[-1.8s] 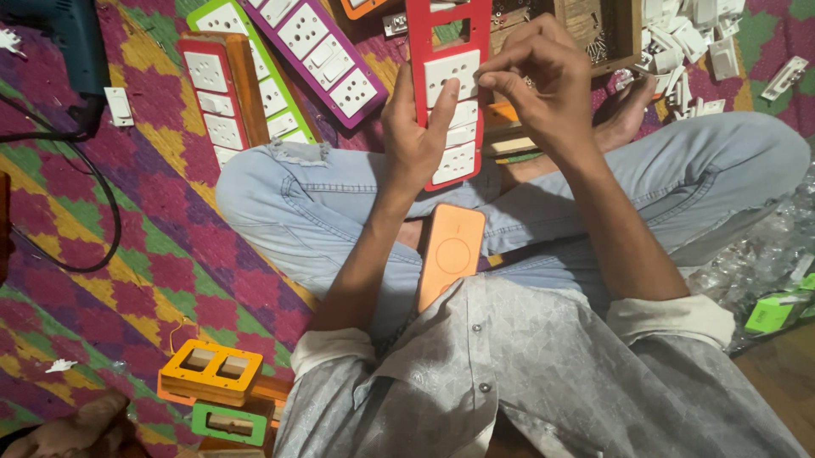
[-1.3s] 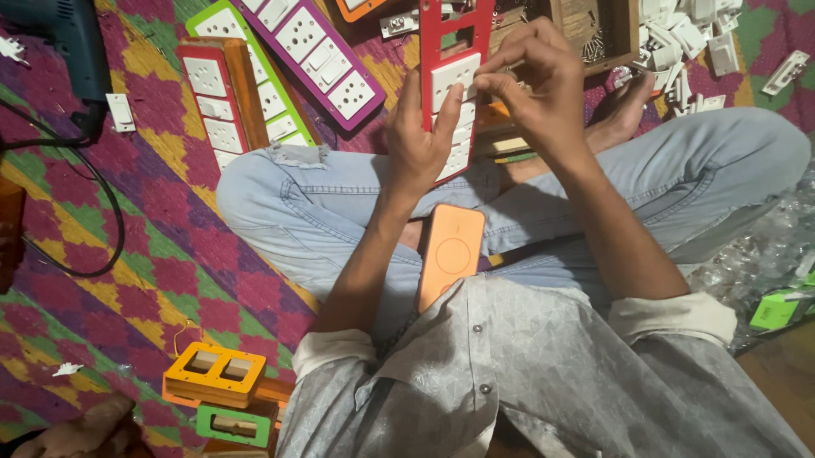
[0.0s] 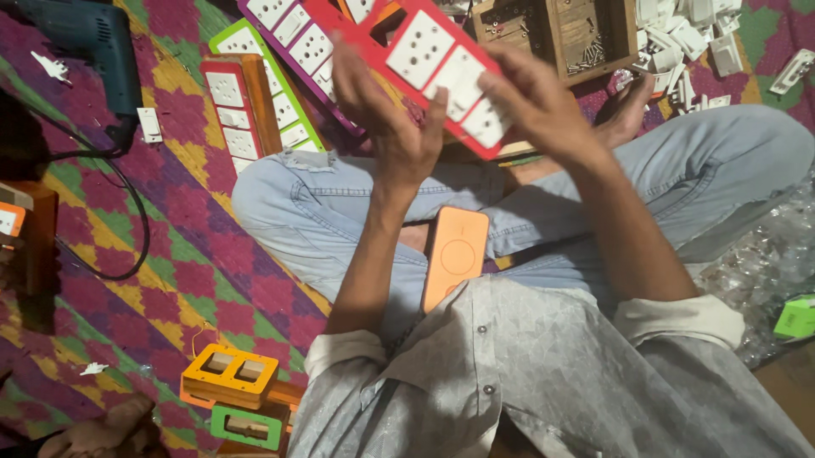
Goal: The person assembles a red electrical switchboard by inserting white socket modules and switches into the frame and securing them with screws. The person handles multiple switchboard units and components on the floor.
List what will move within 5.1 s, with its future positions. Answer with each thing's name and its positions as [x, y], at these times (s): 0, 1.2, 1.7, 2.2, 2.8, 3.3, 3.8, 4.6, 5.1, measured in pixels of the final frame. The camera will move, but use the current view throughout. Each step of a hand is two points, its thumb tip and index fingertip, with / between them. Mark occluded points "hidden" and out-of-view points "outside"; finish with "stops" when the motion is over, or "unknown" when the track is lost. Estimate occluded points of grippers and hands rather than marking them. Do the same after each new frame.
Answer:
red switchboard faceplate with white sockets: [414, 57] [570, 49] outside [399, 54] [404, 74] [403, 70] [403, 61] [416, 50] [436, 57]
left hand: [444, 92]/[367, 48] [495, 131]/[473, 65] [458, 91]/[426, 33] [394, 82]/[397, 56] [373, 88]/[412, 65] [373, 79]/[414, 57] [370, 77]/[415, 45] [375, 73]/[435, 42] [390, 77]/[445, 52]
right hand: [486, 85]/[473, 62] [610, 20]/[617, 1] outside/[642, 441] unknown

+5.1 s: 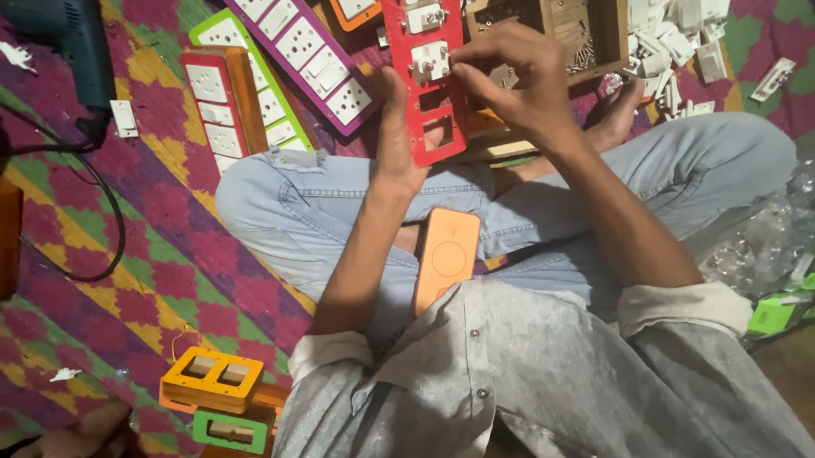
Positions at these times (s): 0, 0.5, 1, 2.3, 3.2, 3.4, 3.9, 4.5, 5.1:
red switchboard faceplate with white sockets: [427, 57] [430, 61] [429, 60] [416, 55] outside outside outside outside outside
left hand: [381, 76]/[435, 52] [380, 76]/[441, 60] [378, 77]/[443, 63] [369, 81]/[430, 64] [387, 27]/[434, 8] [385, 20]/[435, 12] [376, 18]/outside [377, 11]/outside [383, 2]/outside
right hand: [461, 67]/[460, 53] [458, 65]/[457, 48] [458, 67]/[464, 50] [452, 93]/[452, 72] [455, 40]/[458, 23] [457, 40]/[457, 2] [452, 30]/outside [442, 20]/outside [438, 18]/outside

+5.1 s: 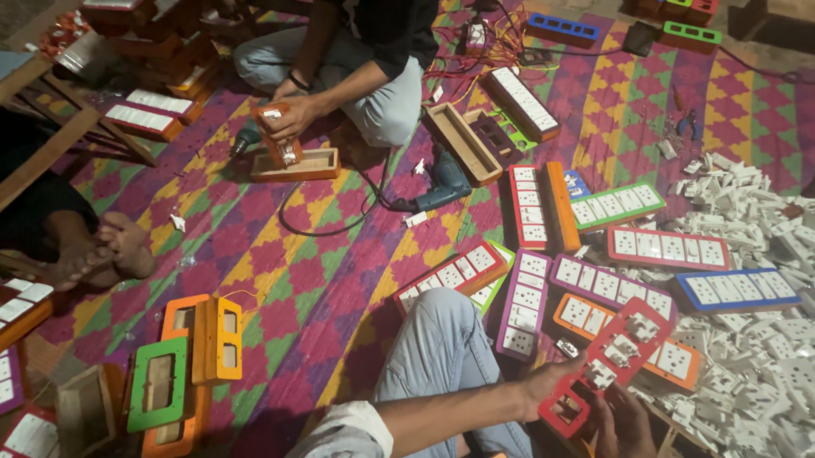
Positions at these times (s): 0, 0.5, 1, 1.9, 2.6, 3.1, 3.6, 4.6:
red switchboard faceplate with white sockets: [606, 366] [609, 364] [607, 365] [613, 376] [609, 428] outside outside outside
orange-sided wooden switchboard box: outside outside outside outside outside outside [615, 444] outside
left hand: [582, 353]/[600, 380] [582, 351]/[601, 373] [579, 350]/[600, 374] [582, 367]/[600, 394] outside/[616, 405] outside/[549, 446] [604, 431]/[612, 390] [576, 446]/[601, 381]
right hand: [601, 394]/[612, 385] [599, 391]/[616, 373] [597, 391]/[610, 377] [612, 424]/[633, 417] [599, 454]/[642, 439] outside outside outside

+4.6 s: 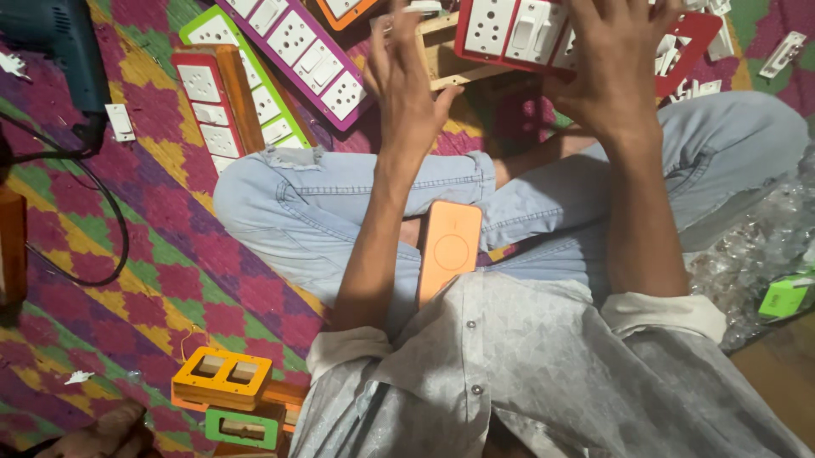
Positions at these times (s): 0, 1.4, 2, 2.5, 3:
red switchboard faceplate with white sockets: [586, 36] [546, 10] [534, 9] stops
orange-sided wooden switchboard box: [509, 64] [528, 69] stops
orange power bank: [450, 252] [450, 252] [441, 262] [456, 248] [395, 297]
left hand: [459, 87]/[408, 11] [513, 94]/outside [486, 240]/[468, 171] [480, 242]/[431, 183] [401, 251]/[410, 197]
right hand: [562, 82]/[565, 11] outside [561, 27]/outside [563, 182]/[577, 160] [770, 247]/[781, 235]

